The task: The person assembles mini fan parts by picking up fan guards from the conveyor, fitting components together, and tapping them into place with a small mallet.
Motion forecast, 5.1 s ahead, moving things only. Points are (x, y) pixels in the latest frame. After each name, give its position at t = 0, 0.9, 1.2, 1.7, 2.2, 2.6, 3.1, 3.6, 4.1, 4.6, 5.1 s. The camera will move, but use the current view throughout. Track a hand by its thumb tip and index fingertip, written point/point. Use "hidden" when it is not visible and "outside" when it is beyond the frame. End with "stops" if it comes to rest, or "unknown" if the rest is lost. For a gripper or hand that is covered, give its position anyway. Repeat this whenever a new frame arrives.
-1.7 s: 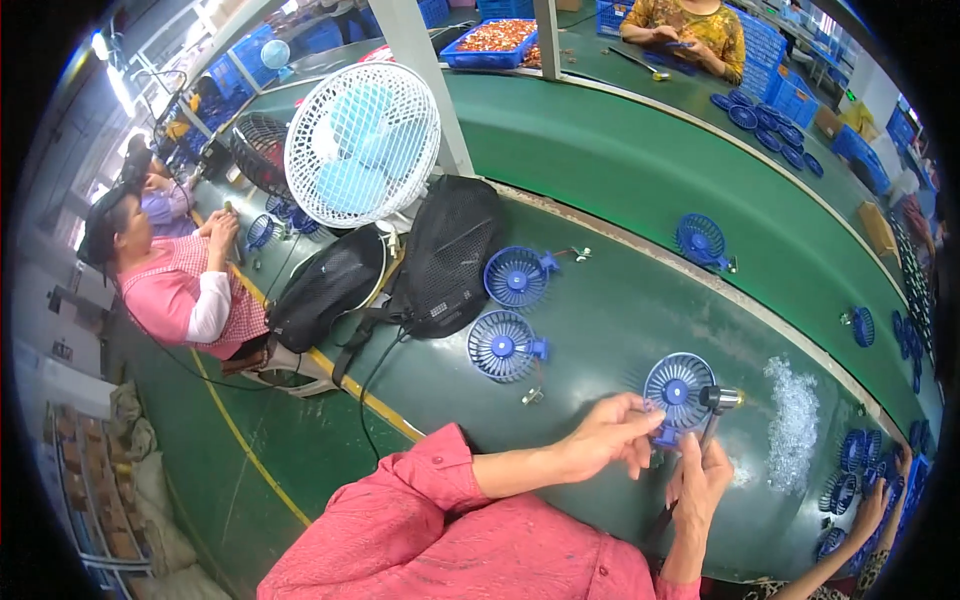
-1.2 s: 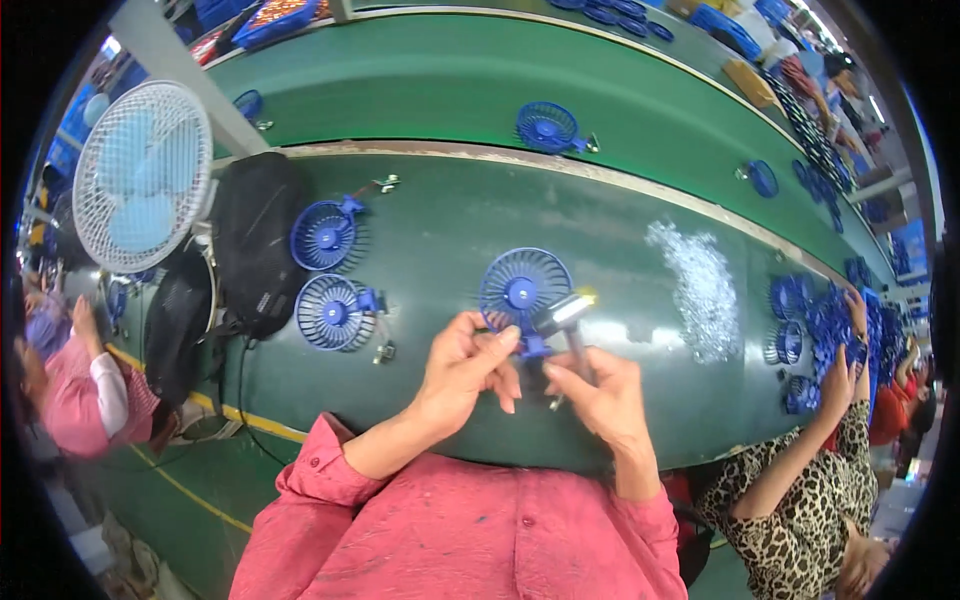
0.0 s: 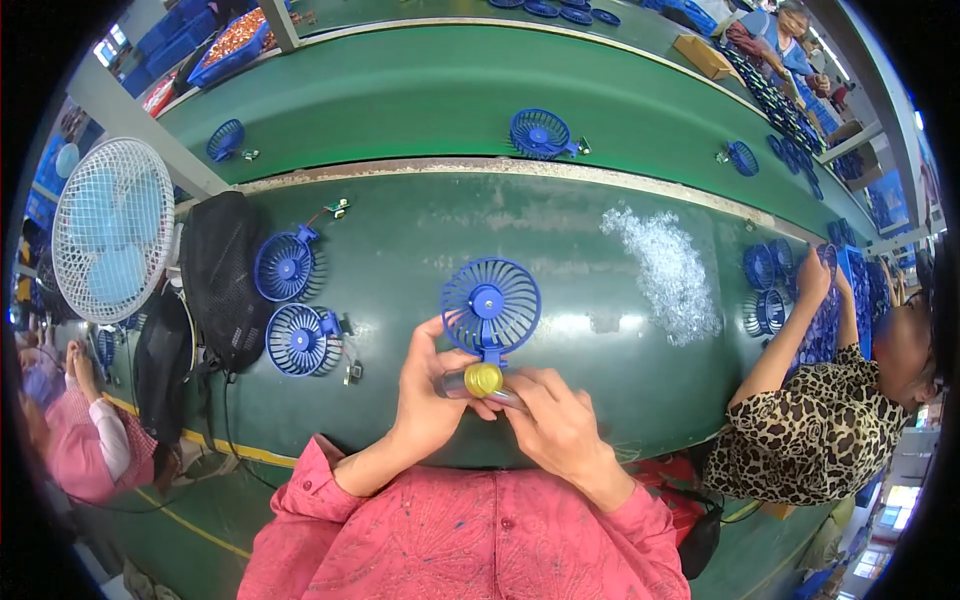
small mallet with yellow and black tips: (498, 393) (496, 377) (503, 359) (496, 350) (500, 362) (485, 372) (540, 301) (609, 330) (660, 327) (618, 314) (571, 334)
blue fan guard with wired circuit board: (489, 306) (498, 324) (477, 304) (476, 288) (490, 312) (489, 325) (479, 358) (488, 346) (476, 365) (473, 367) (511, 383)
left hand: (489, 377)/(459, 321) (467, 374)/(447, 313) (473, 361)/(452, 311) (463, 342)/(437, 299) (476, 362)/(451, 311) (470, 365)/(463, 325) (496, 401)/(504, 366) (494, 394)/(507, 365) (503, 409)/(481, 339) (487, 392)/(470, 323) (507, 417)/(504, 341)
right hand: (509, 404)/(509, 376) (502, 393)/(501, 366) (494, 385)/(514, 337) (504, 375)/(508, 349) (502, 381)/(502, 362) (494, 381)/(495, 366) (525, 330)/(539, 339) (599, 354)/(612, 324) (650, 335)/(657, 337) (592, 336)/(592, 329) (558, 343)/(539, 357)

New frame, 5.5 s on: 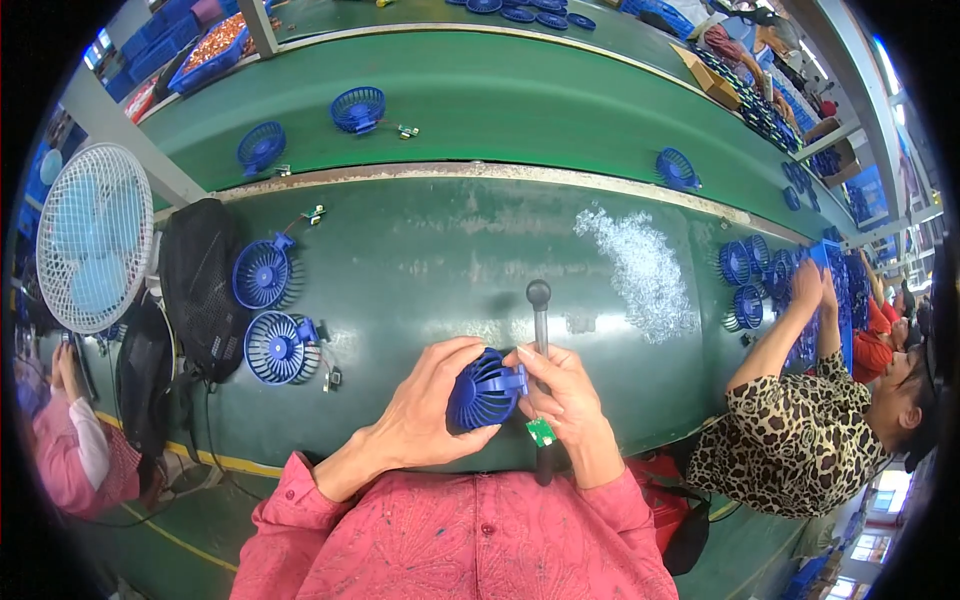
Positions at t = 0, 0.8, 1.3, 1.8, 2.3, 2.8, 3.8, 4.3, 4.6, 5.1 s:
small mallet with yellow and black tips: (542, 339) (536, 358) (582, 331) (577, 324) (562, 322) (526, 313) (504, 303) (487, 353) (485, 359) (465, 360)
blue fan guard with wired circuit board: (482, 390) (464, 392) (497, 371) (685, 139) stops
blue fan guard with wired circuit board: (358, 109) (358, 109) (358, 109) (358, 109) (478, 130) (481, 337) (455, 326) (448, 312) (462, 312) (477, 316)
left hand: (489, 422)/(482, 347) (479, 413)/(458, 339) (505, 352)/(488, 324) (478, 156)/(471, 116) (494, 170)/(482, 185) (480, 420)/(474, 417) (466, 357)/(478, 356) (452, 350)/(465, 344) (460, 354)/(460, 335) (440, 352)/(447, 348)
right hand: (525, 349)/(509, 366) (509, 382)/(509, 378) (549, 344)/(548, 341) (552, 343)/(549, 335) (546, 333)/(537, 329) (506, 332)/(515, 332) (498, 325)/(508, 303) (484, 392)/(485, 372) (503, 387)/(502, 371) (478, 385)/(484, 368)

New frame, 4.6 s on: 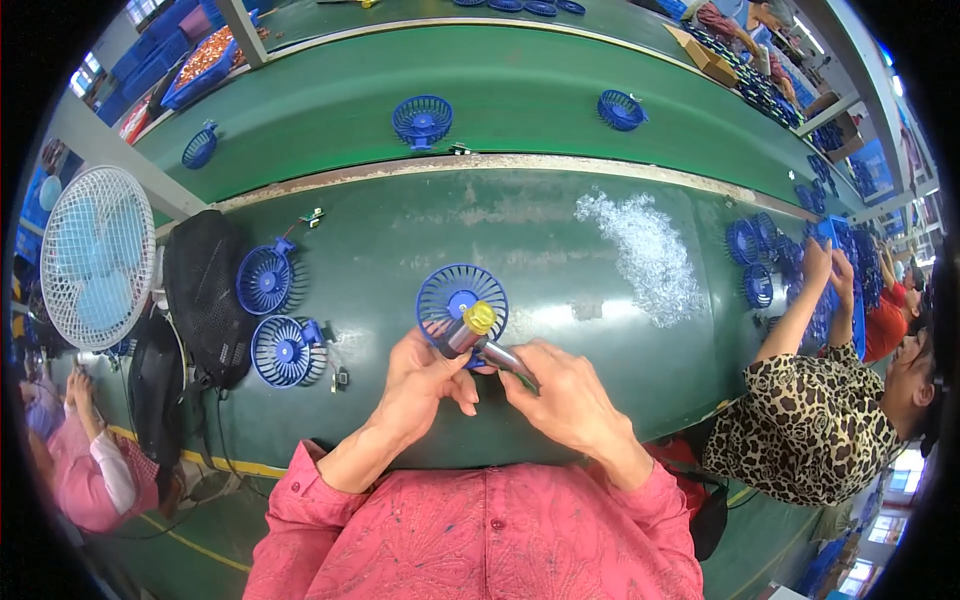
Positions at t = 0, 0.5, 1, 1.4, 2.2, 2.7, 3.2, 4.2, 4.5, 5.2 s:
small mallet with yellow and black tips: (494, 351) (473, 353) (458, 345) (504, 300) (585, 295) (623, 254) (614, 264) (534, 326) (535, 327) (571, 279)
blue fan guard with wired circuit board: (461, 306) (478, 309) (483, 356) (465, 358) (450, 348) (428, 361) (435, 369) (453, 383) (452, 381) (445, 273)
left hand: (468, 347)/(467, 328) (448, 347)/(456, 342) (429, 357)/(451, 372) (468, 391)/(477, 366) (463, 392)/(470, 367) (464, 385)/(457, 357) (483, 387)/(450, 326) (475, 411)/(467, 343) (478, 407)/(470, 338) (476, 288)/(452, 254)
right hand: (512, 379)/(511, 363) (487, 378)/(492, 360) (471, 376)/(478, 362) (497, 323)/(518, 333) (585, 317)/(588, 315) (622, 274)/(630, 273) (614, 285)/(621, 289) (522, 336)/(506, 351) (518, 342)/(502, 355) (547, 293)/(547, 290)

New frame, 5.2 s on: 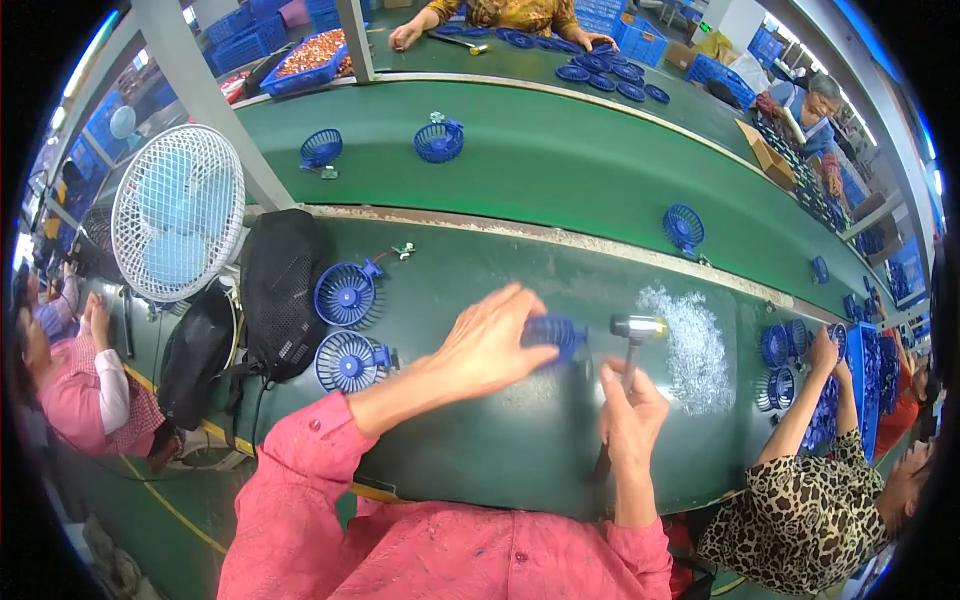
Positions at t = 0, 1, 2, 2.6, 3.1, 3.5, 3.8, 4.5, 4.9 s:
small mallet with yellow and black tips: (630, 360) (648, 381) (601, 361) (574, 341) (580, 366) (532, 401) (571, 392) (540, 401) (549, 400)
blue fan guard with wired circuit board: (550, 337) (564, 191) stops
blue fan guard with wired circuit board: (438, 141) (490, 194) (521, 375) (503, 379) (472, 358) (478, 358) (492, 365) (514, 355) (504, 350)
left hand: (549, 353)/(532, 317) (537, 216)/(513, 222) (465, 381)/(473, 365) (509, 396)/(525, 405) (499, 377)/(522, 382) (498, 390)/(508, 390) (509, 399)/(523, 397) (502, 388)/(519, 388) (504, 385)/(524, 386)
right hand: (608, 369)/(606, 367) (616, 381)/(612, 369) (587, 372)/(575, 388) (559, 349)/(558, 374) (551, 374)/(545, 384) (517, 426)/(520, 425) (549, 410)/(558, 416) (513, 428)/(519, 417) (539, 431)/(548, 403)

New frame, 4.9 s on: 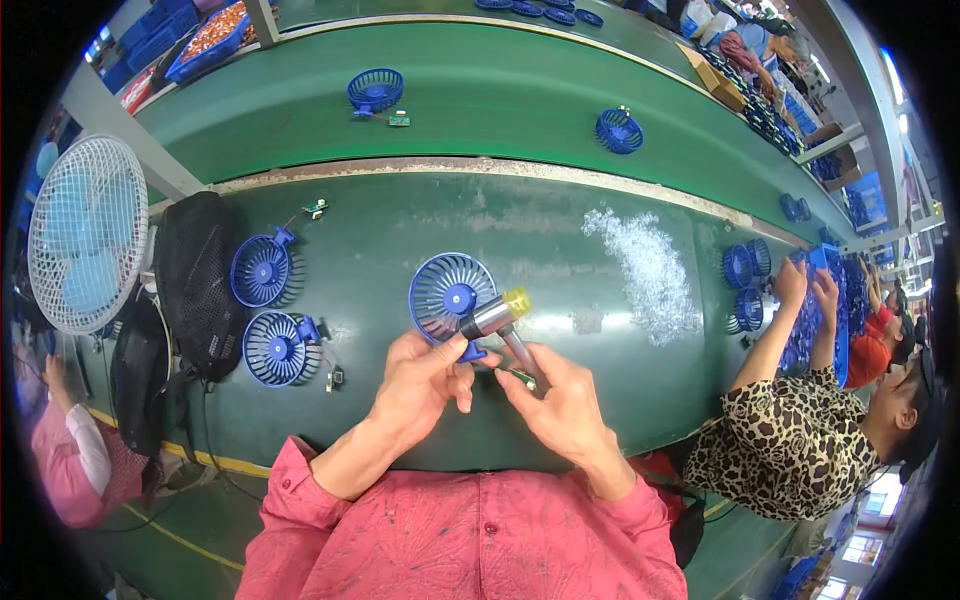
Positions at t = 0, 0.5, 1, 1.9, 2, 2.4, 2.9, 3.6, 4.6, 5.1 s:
small mallet with yellow and black tips: (513, 343) (528, 335) (471, 380) (543, 298) (559, 302) (568, 333) (584, 299) (605, 295) (560, 317) (562, 308)
blue fan guard with wired circuit board: (453, 297) (461, 306) (478, 314) (480, 335) (480, 336) (471, 341) (458, 357) (464, 358) (488, 369) (490, 351)
left hand: (462, 335)/(483, 332) (471, 347)/(478, 335) (473, 344)/(474, 357) (488, 378)/(498, 349) (490, 379)/(499, 350) (480, 385)/(488, 359) (463, 393)/(467, 368) (476, 393)/(455, 325) (495, 406)/(481, 326) (495, 385)/(453, 297)
right hand: (507, 379)/(513, 347) (521, 367)/(532, 350) (494, 392)/(487, 357) (538, 321)/(557, 321) (562, 322)/(568, 306) (573, 353)/(577, 347) (579, 316)/(592, 314) (590, 312)/(592, 311) (541, 332)/(524, 344) (527, 332)/(526, 322)

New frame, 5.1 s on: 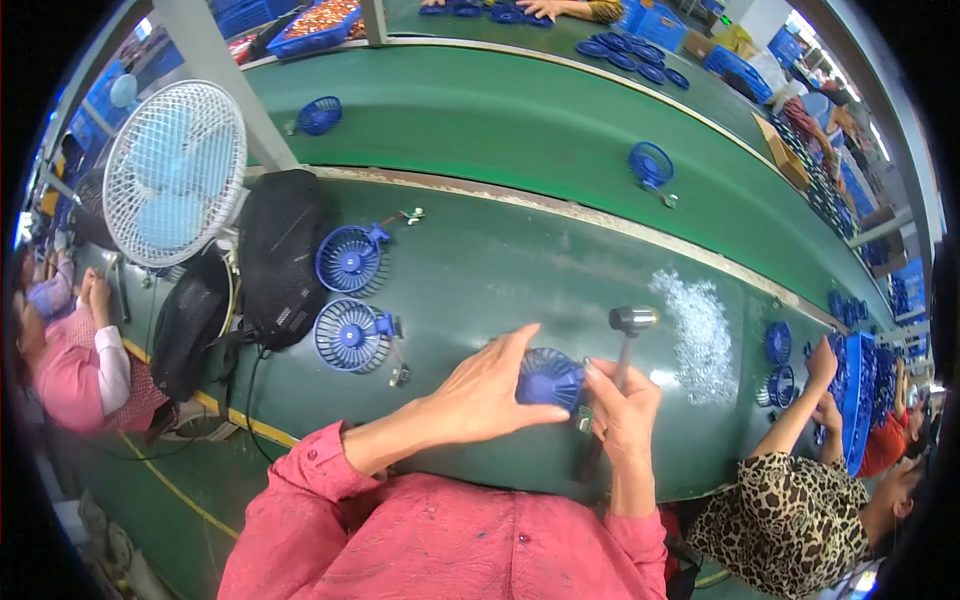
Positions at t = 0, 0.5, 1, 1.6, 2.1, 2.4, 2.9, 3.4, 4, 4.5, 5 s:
small mallet with yellow and black tips: (624, 355) (649, 365) (526, 359) (613, 354) (593, 324) (613, 312) (558, 362) (550, 384) (517, 403) (502, 427) (491, 412)
blue fan guard with wired circuit board: (547, 382) (544, 166) stops
blue fan guard with wired circuit board: (348, 259) (348, 259) (422, 288) (554, 373) (555, 378) (539, 356) (517, 317) (525, 330) (516, 328) (529, 347) (528, 360)
left hand: (553, 414)/(529, 327) (449, 265)/(435, 235) (409, 283)/(404, 299) (479, 349)/(484, 327) (524, 383)/(531, 389) (513, 371)/(527, 375) (508, 355)/(496, 349) (508, 366)/(499, 357) (513, 399)/(504, 345) (507, 415)/(470, 319) (483, 403)/(468, 322)
right hand: (590, 372)/(589, 363) (617, 371)/(614, 370) (518, 384)/(523, 370) (591, 366)/(588, 359) (582, 341)/(580, 356) (588, 321)/(589, 331) (528, 385)/(534, 384) (527, 410)/(530, 408) (524, 421)/(528, 398) (510, 430)/(521, 386) (503, 426)/(508, 398)

